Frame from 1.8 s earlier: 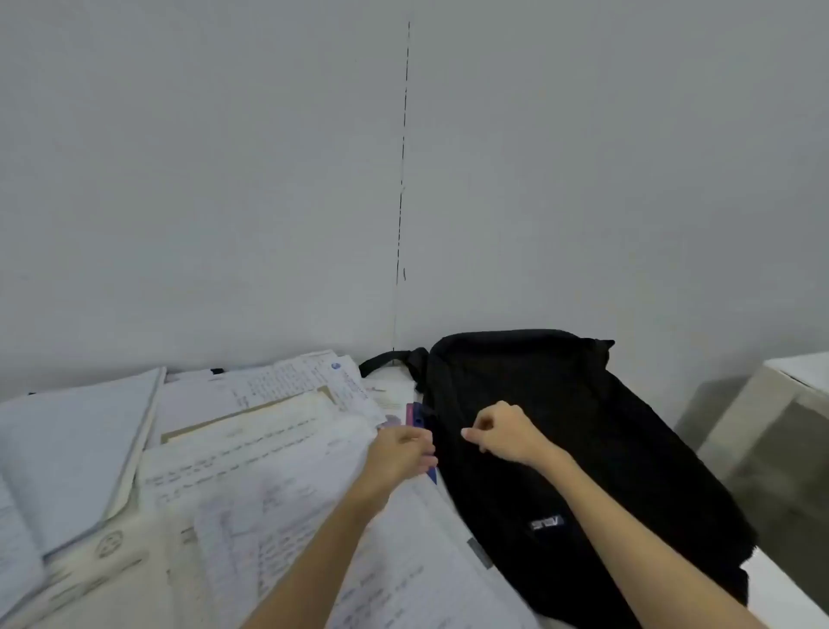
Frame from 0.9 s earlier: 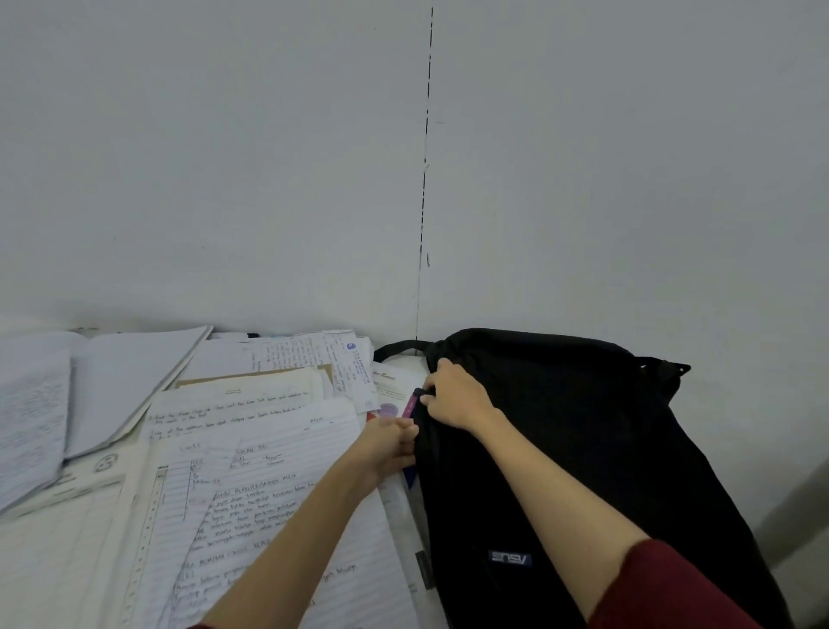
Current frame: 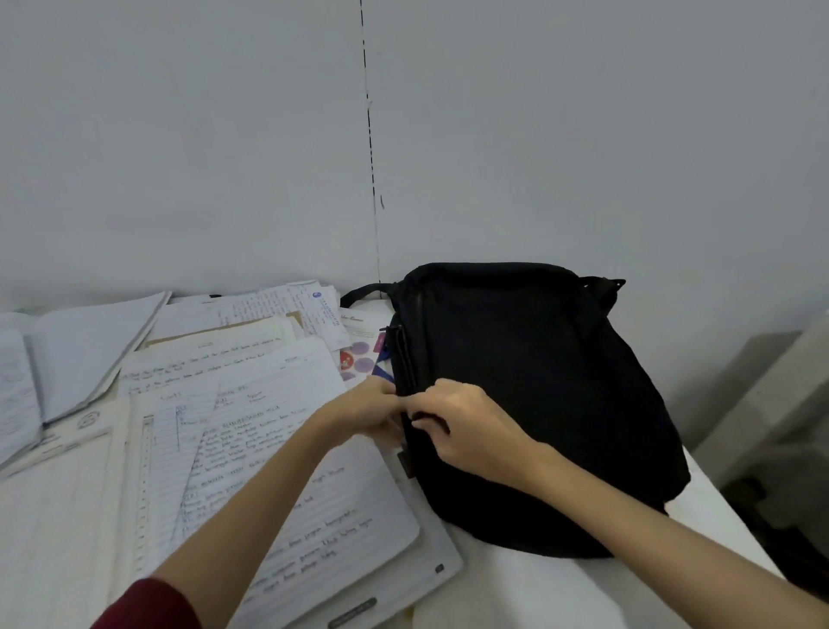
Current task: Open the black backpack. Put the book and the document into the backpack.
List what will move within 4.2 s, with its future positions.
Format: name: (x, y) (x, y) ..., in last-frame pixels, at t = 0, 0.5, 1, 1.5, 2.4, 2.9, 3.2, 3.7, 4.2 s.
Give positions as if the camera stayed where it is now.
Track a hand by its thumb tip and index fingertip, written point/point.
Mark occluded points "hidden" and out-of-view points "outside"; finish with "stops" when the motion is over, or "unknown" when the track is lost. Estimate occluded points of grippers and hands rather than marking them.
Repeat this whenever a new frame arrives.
black ASUS backpack: (531, 402) (511, 398) (499, 402) (504, 390) (525, 401) (518, 386) (519, 394) stops
teal Buku Nota notebook with loose sheets: (155, 493) (155, 493) (155, 493) (155, 493) (155, 493) (155, 493) (155, 493) (155, 493) (175, 528)
left hand: (414, 404)/(405, 418) (394, 394)/(382, 379) (440, 459)/(442, 456) (632, 477)/(631, 466) (630, 338)/(631, 337) (609, 290)/(602, 294) (607, 333)/(602, 350) (189, 496)/(196, 502) outside
right hand: (421, 416)/(414, 421) (500, 513)/(496, 518) (610, 541)/(611, 539) (677, 491)/(675, 493) (650, 339)/(643, 341) (606, 306)/(604, 313) (589, 286)/(588, 308) (244, 504)/(257, 505) (156, 585)/(189, 549)

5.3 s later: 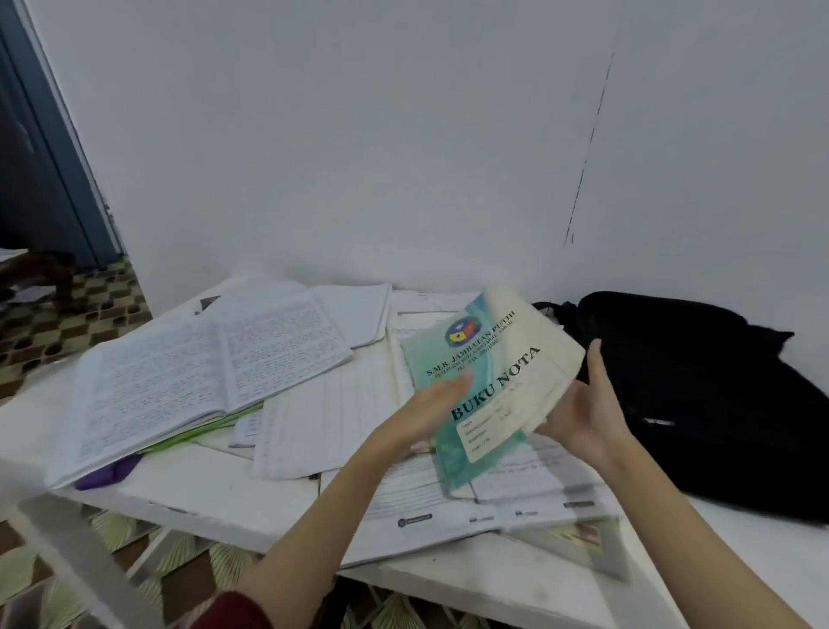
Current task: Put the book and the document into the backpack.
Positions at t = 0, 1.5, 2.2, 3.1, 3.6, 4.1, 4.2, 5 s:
black ASUS backpack: (706, 396) (706, 396) (706, 396) (706, 396) (706, 396) (672, 440) (673, 459) (763, 335)
teal Buku Nota notebook with loose sheets: (492, 383) (491, 289) (489, 323) (554, 333) (823, 410) (766, 402) (752, 414) (685, 386)
left hand: (472, 368)/(475, 383) (462, 296)/(451, 270) (471, 328)/(460, 313) (533, 264)/(523, 246) (685, 456)/(687, 448) (602, 339)/(612, 335) (589, 314)/(602, 309) (789, 222)/(762, 220)
right hand: (584, 334)/(517, 352) (559, 269)/(560, 266) (552, 318)/(547, 308) (637, 303)/(629, 284) outside outside outside (752, 384)/(740, 383)

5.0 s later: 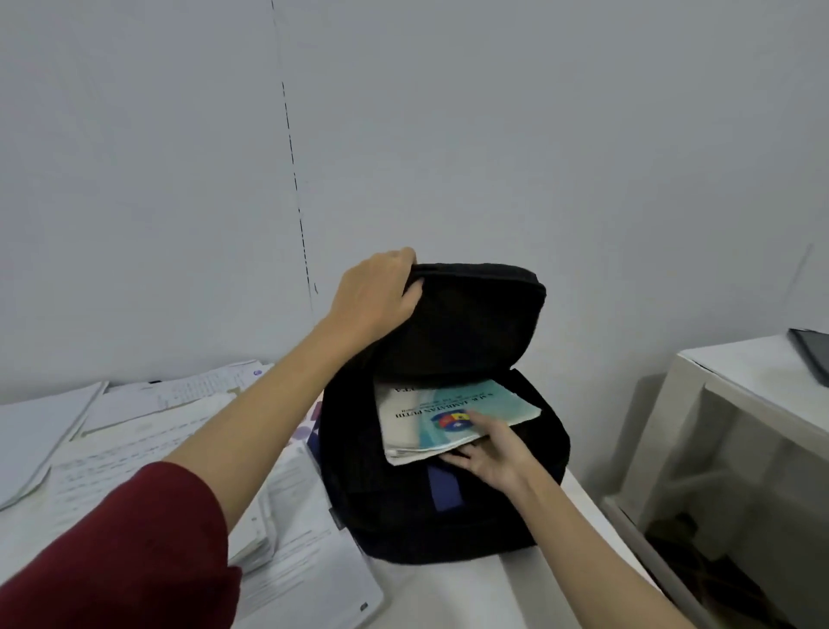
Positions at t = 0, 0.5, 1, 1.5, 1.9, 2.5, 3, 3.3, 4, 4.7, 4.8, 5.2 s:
black ASUS backpack: (440, 376) (442, 412) (444, 405) (440, 412) (439, 419) (215, 379) stops
teal Buku Nota notebook with loose sheets: (447, 412) (433, 426) (429, 414) (425, 414) (426, 414) hidden hidden hidden hidden hidden hidden hidden
left hand: (421, 267)/(406, 266) (429, 286)/(412, 288) (431, 268)/(414, 274) (432, 280)/(416, 285) (432, 299)/(418, 300) (131, 543)/(138, 540) outside outside outside outside outside outside
right hand: (460, 417)/(454, 418) (473, 468)/(456, 441) (449, 449)/(446, 424) (470, 441)/(463, 421) (467, 423)/(470, 416) (234, 483)/(244, 494) outside outside outside outside outside outside

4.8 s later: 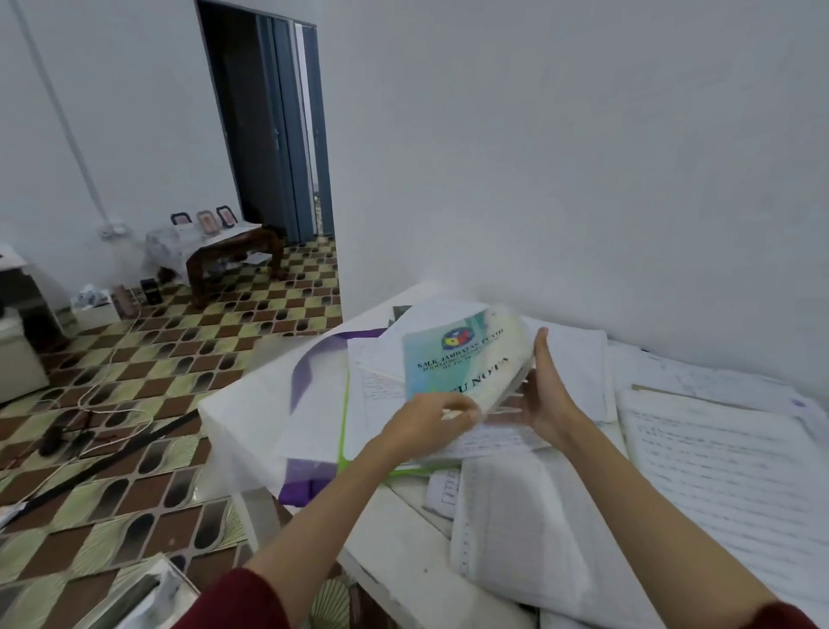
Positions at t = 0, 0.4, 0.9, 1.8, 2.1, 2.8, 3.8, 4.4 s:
blue-teal Buku Nota notebook with stained cover: (466, 363) (472, 384) (485, 344) (538, 313) (527, 312) (614, 293) hidden hidden
left hand: (475, 410)/(477, 404) (422, 406)/(404, 396) (446, 360)/(439, 338) (489, 358)/(487, 351) (494, 366)/(486, 366) (545, 326)/(544, 325) outside outside
right hand: (537, 332)/(484, 366) (533, 410)/(546, 404) (535, 356)/(545, 382) (592, 307)/(592, 322) (591, 323)/(580, 347) (655, 313)/(652, 311) unknown

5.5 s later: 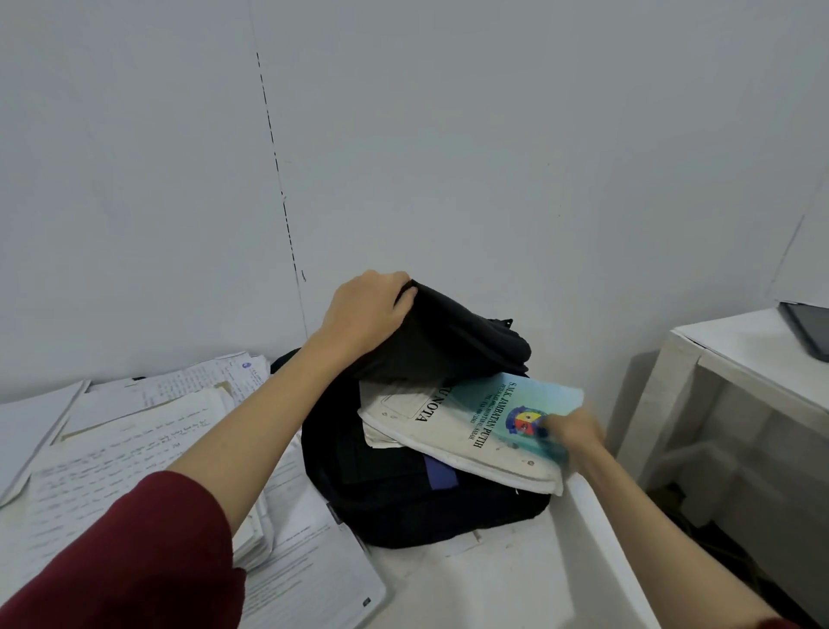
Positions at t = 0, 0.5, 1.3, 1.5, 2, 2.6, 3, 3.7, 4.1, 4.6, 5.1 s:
black ASUS backpack: (421, 409) (427, 395) (436, 390) (437, 391) (438, 396) (434, 417) (268, 368) stops
blue-teal Buku Nota notebook with stained cover: (473, 421) (449, 411) (416, 398) (419, 397) (416, 399) (396, 430) hidden hidden hidden hidden hidden
teal Buku Nota notebook with blank label: (32, 434) (32, 434) (32, 434) (32, 434) (32, 434) (32, 434) (32, 434) outside outside outside outside
left hand: (413, 278)/(399, 289) (438, 252)/(415, 260) (439, 240)/(412, 252) (441, 241)/(414, 251) (440, 247)/(411, 257) (406, 339)/(384, 352) (146, 478)/(160, 481) outside outside outside outside
right hand: (540, 424)/(553, 428) (521, 415)/(526, 398) (436, 429)/(430, 404) (431, 429)/(435, 398) (447, 430)/(439, 402) (429, 376)/(426, 371) (255, 440)/(258, 447) outside outside outside outside/(10, 456)

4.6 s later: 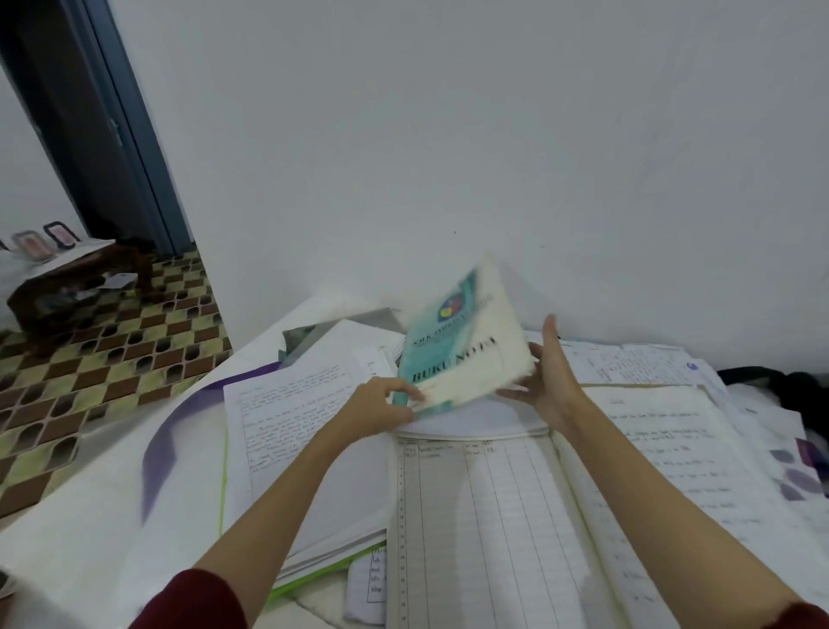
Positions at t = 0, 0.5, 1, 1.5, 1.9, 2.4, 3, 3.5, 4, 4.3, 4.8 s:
black ASUS backpack: (800, 396) (800, 396) (800, 396) (800, 396) (800, 396) (800, 396) (800, 396) (800, 396) (800, 396) (800, 396) outside
teal Buku Nota notebook with blank label: (464, 344) (460, 368) (374, 303) (323, 340) (322, 331) (344, 303) (675, 371) outside outside outside outside
left hand: (411, 412)/(424, 394) (426, 380)/(419, 378) (329, 377)/(324, 338) (292, 380)/(293, 371) (299, 374)/(302, 365) (309, 346)/(303, 345) (571, 319)/(551, 313) outside outside outside outside
right hand: (539, 317)/(499, 345) (512, 384)/(529, 388) (431, 321)/(428, 307) (378, 325)/(379, 317) (391, 316)/(389, 308) (404, 296)/(406, 290) (797, 349)/(725, 310) outside outside outside outside

